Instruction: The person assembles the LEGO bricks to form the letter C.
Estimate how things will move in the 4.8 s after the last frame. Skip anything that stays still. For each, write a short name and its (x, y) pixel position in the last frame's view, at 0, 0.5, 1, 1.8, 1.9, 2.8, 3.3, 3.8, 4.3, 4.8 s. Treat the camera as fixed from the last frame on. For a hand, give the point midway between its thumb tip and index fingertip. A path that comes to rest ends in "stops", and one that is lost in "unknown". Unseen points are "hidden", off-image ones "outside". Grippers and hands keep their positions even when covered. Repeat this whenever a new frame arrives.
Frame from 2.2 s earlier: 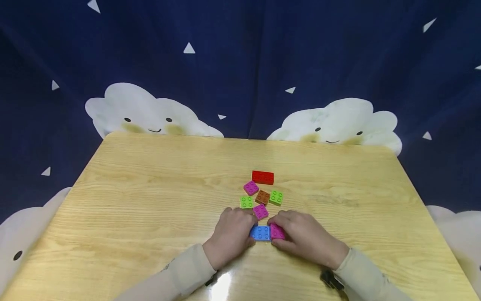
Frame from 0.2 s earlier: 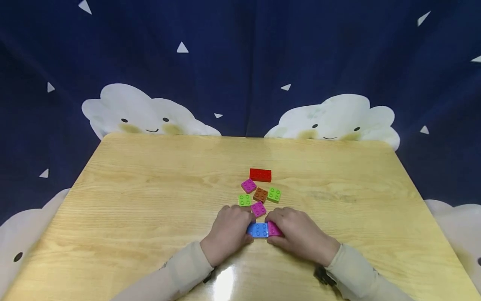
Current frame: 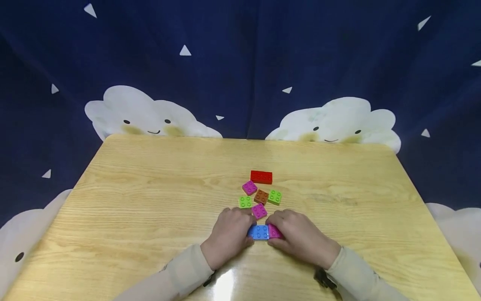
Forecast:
lime green 2x2 LEGO brick: (245, 202) (245, 202) (245, 202) (246, 202) (246, 202) (243, 206) (246, 218) (247, 231) stops
left hand: (254, 236) (255, 236) (251, 220) (248, 203) (248, 204) (245, 209) (249, 219) (249, 234) (251, 231) (253, 232)

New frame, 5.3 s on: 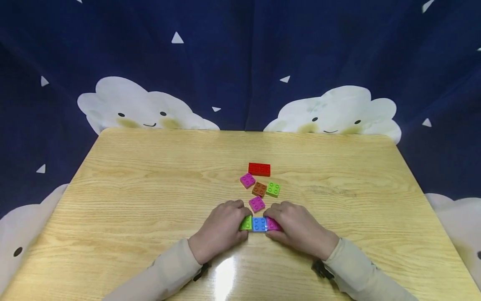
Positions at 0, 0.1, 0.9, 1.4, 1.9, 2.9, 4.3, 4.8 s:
left hand: (249, 225) (250, 225) (253, 226) (253, 227) (254, 226) (251, 199) (255, 181) (252, 183)

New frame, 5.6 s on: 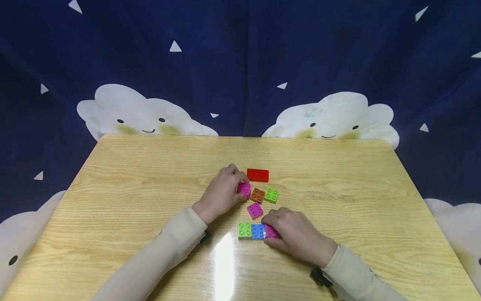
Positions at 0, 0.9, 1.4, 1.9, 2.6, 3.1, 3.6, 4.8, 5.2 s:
magenta 2x2 LEGO brick: (243, 190) (245, 198) (243, 209) (243, 218) (243, 225) stops
left hand: (249, 190) (252, 198) (250, 209) (250, 219) (251, 227) stops

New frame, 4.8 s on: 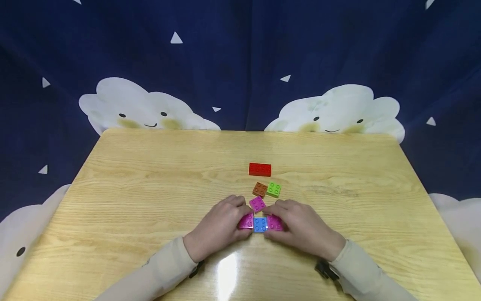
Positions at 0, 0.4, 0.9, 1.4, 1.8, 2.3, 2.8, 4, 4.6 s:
right hand: (266, 222) (262, 219) (252, 231) (249, 228) (251, 228) (252, 228) stops

